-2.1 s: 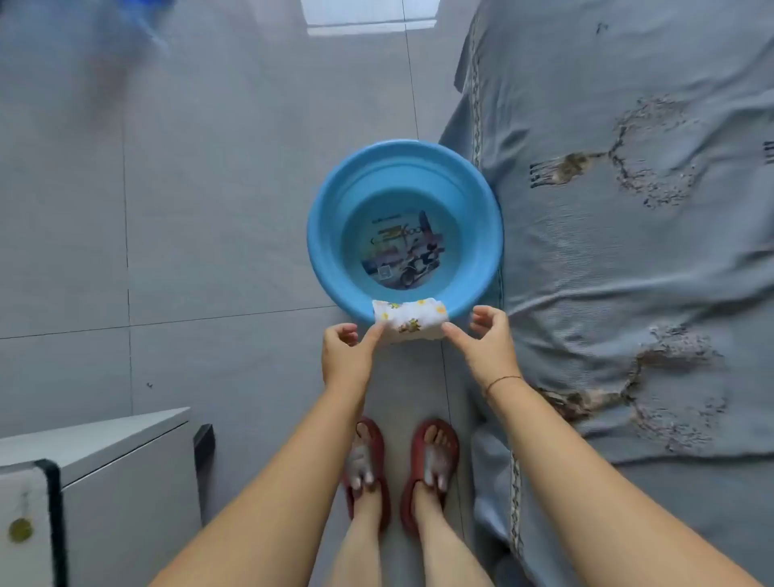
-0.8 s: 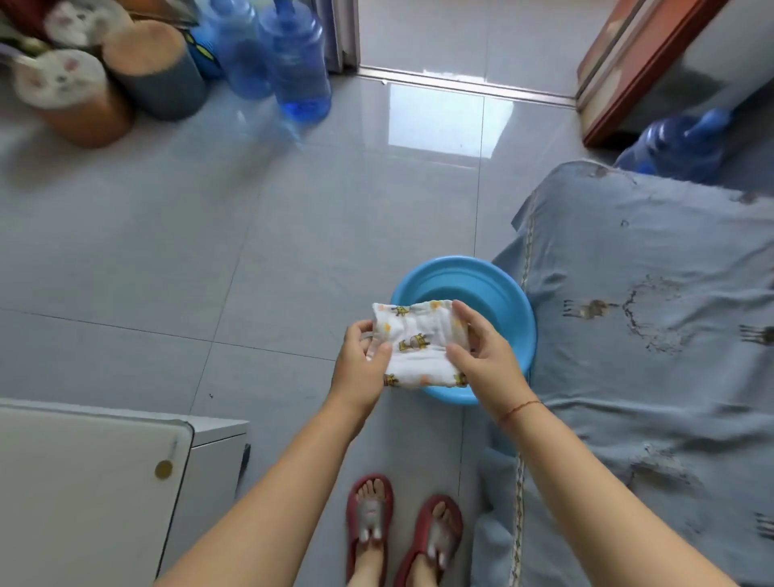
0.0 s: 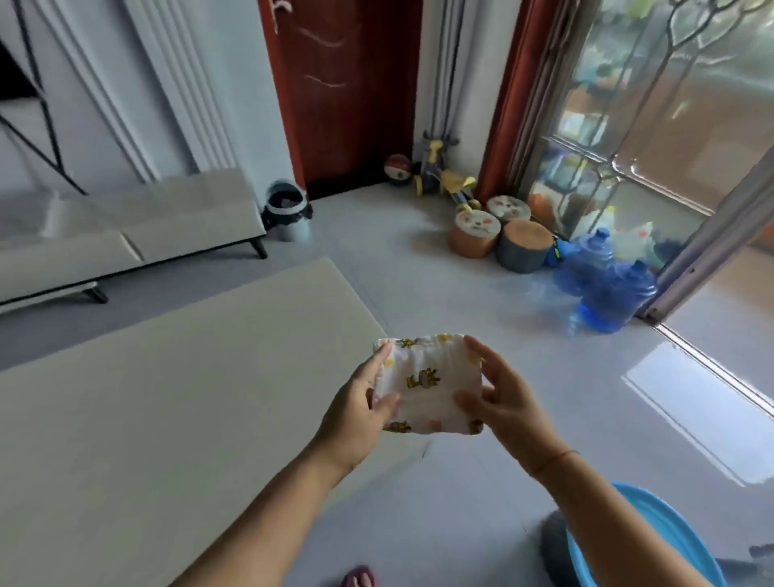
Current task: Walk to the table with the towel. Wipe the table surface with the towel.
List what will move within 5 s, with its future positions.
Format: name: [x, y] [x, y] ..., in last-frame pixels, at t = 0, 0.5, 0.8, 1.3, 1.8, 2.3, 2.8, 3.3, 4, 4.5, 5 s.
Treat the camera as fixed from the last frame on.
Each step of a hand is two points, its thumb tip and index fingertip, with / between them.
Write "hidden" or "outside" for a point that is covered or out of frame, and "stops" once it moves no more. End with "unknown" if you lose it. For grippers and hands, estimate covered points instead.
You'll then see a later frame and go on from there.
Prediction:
white patterned towel: [428, 384] outside outside outside outside outside outside outside outside outside outside
left hand: [397, 389]/[393, 338] outside outside outside outside outside outside outside outside outside outside
right hand: [458, 397]/[463, 344] outside outside outside outside outside outside outside outside outside outside

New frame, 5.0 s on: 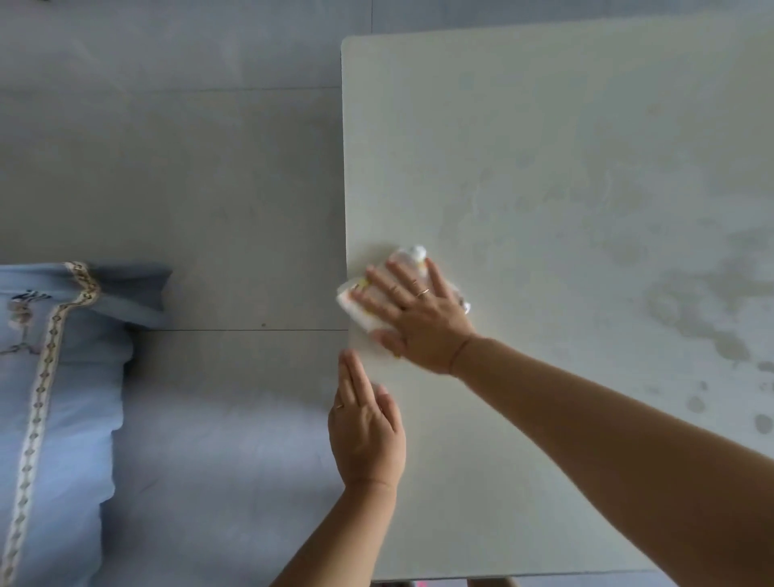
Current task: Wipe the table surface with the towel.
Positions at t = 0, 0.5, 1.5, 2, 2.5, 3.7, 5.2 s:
white patterned towel: [402, 297] [471, 214] [391, 176] [395, 158] [450, 90] [440, 69] [522, 221]
left hand: [379, 386]/[354, 357] [374, 273]/[341, 245] [398, 255]/[357, 234] [398, 258]/[365, 234] [394, 181]/[354, 158] [395, 183]/[355, 158] [464, 286]/[435, 246]
right hand: [378, 323]/[363, 285] [432, 225]/[441, 183] [359, 198]/[354, 157] [373, 182]/[362, 142] [415, 98]/[425, 62] [414, 86]/[414, 47] [480, 235]/[503, 193]

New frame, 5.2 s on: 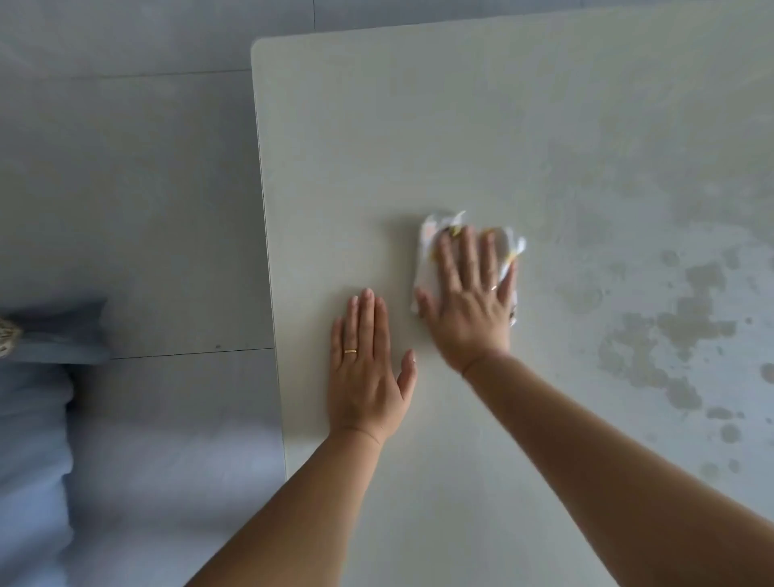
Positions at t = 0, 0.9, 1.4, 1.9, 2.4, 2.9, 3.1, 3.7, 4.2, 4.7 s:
white patterned towel: [468, 270] [465, 372] [503, 359] [538, 418] [532, 488] [541, 555] [478, 586] [585, 577] [632, 569] [620, 538]
left hand: [406, 347]/[374, 300] [395, 349]/[370, 300] [393, 348]/[368, 301] [402, 396]/[369, 345] [408, 487]/[389, 436] [404, 496]/[390, 437] [403, 493]/[389, 434] [406, 498]/[389, 436] [401, 490]/[382, 437] [509, 462]/[469, 416]
right hand: [422, 287]/[447, 236] [431, 395]/[438, 336] [465, 363]/[476, 311] [496, 421]/[507, 366] [490, 485]/[514, 433] [498, 556]/[524, 503] outside/[442, 547] [543, 581]/[568, 526] [590, 568]/[621, 517] [571, 551]/[588, 492]

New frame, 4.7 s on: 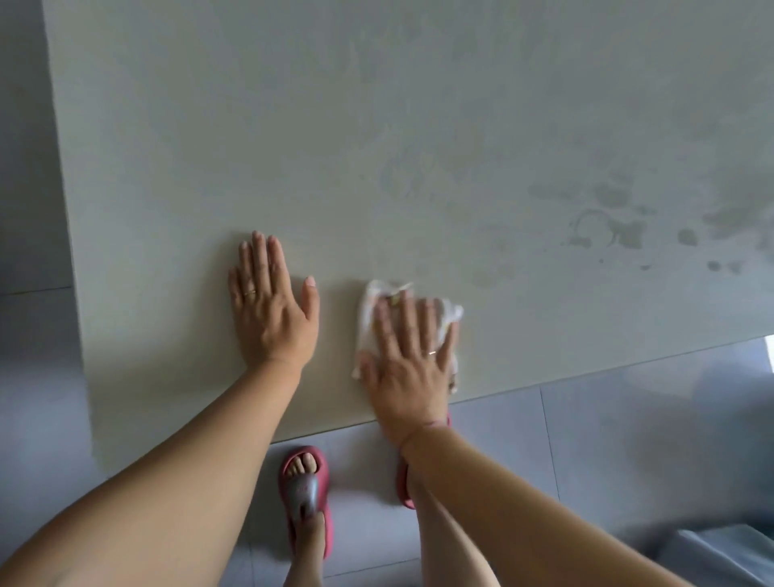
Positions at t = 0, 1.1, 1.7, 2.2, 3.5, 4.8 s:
white patterned towel: [408, 338] [429, 237] [359, 257] [356, 226] [411, 110] [376, 48]
left hand: [304, 279]/[269, 243] [301, 281]/[267, 243] [301, 283]/[270, 250] [301, 287]/[271, 253] [286, 152]/[259, 123] [278, 158]/[255, 126]
right hand: [364, 353]/[380, 302] [393, 256]/[403, 207] [327, 288]/[319, 236] [334, 257]/[322, 210] [378, 124]/[390, 83] [332, 61]/[356, 12]

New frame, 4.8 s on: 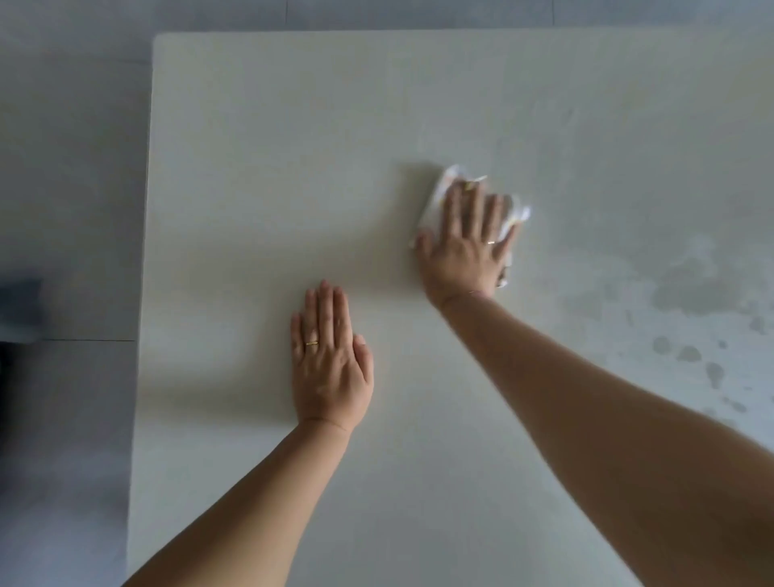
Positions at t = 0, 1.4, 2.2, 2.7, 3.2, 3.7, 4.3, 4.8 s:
white patterned towel: [469, 226] [426, 139] [393, 81] [476, 63] [506, 72] [538, 70] [526, 87] [585, 152]
left hand: [351, 336]/[332, 294] [377, 208]/[350, 172] [376, 211]/[351, 172] [374, 211]/[350, 173] [374, 209]/[349, 171] [411, 210]/[376, 173] [427, 227]/[393, 189] [428, 223]/[392, 185]
right hand: [421, 234]/[454, 187] [396, 160]/[395, 110] [367, 102]/[364, 52] [440, 80]/[456, 33] [465, 76]/[493, 34] [494, 74]/[524, 33] [499, 87]/[504, 50] [545, 158]/[567, 117]

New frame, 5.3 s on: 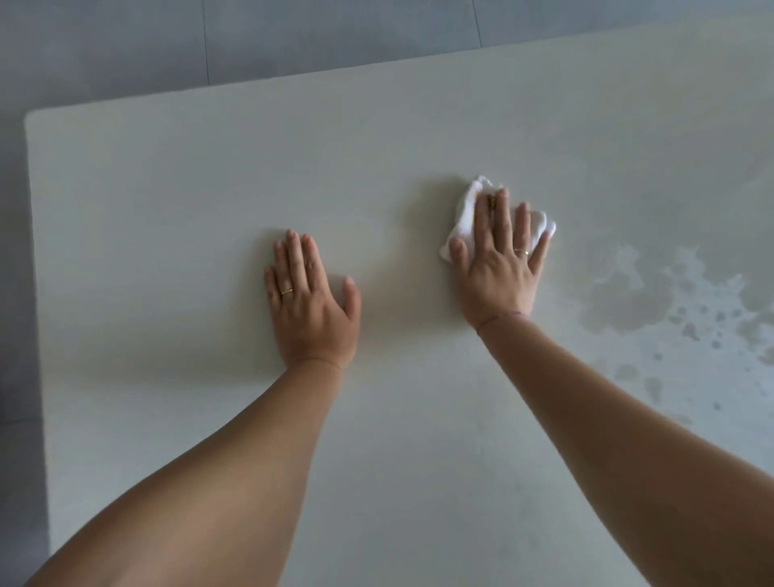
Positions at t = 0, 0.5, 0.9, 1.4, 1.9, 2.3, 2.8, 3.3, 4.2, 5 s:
white patterned towel: [497, 232] [485, 291] [526, 310] [494, 400] [477, 480] [482, 538] [528, 567] outside outside [660, 580]
left hand: [343, 280]/[302, 242] [342, 281]/[302, 242] [400, 404]/[369, 354] [396, 410]/[367, 358] [397, 410]/[368, 357] [402, 470]/[367, 424] [414, 561]/[385, 508] [412, 563]/[383, 508] [417, 571]/[384, 509] [529, 545]/[492, 492]
right hand: [458, 239]/[485, 196] [441, 304]/[467, 258] [484, 321]/[511, 275] [453, 420]/[471, 365] [454, 509]/[450, 448] [457, 569]/[451, 506] outside/[497, 534] outside/[531, 573] outside/[621, 573] outside/[623, 547]

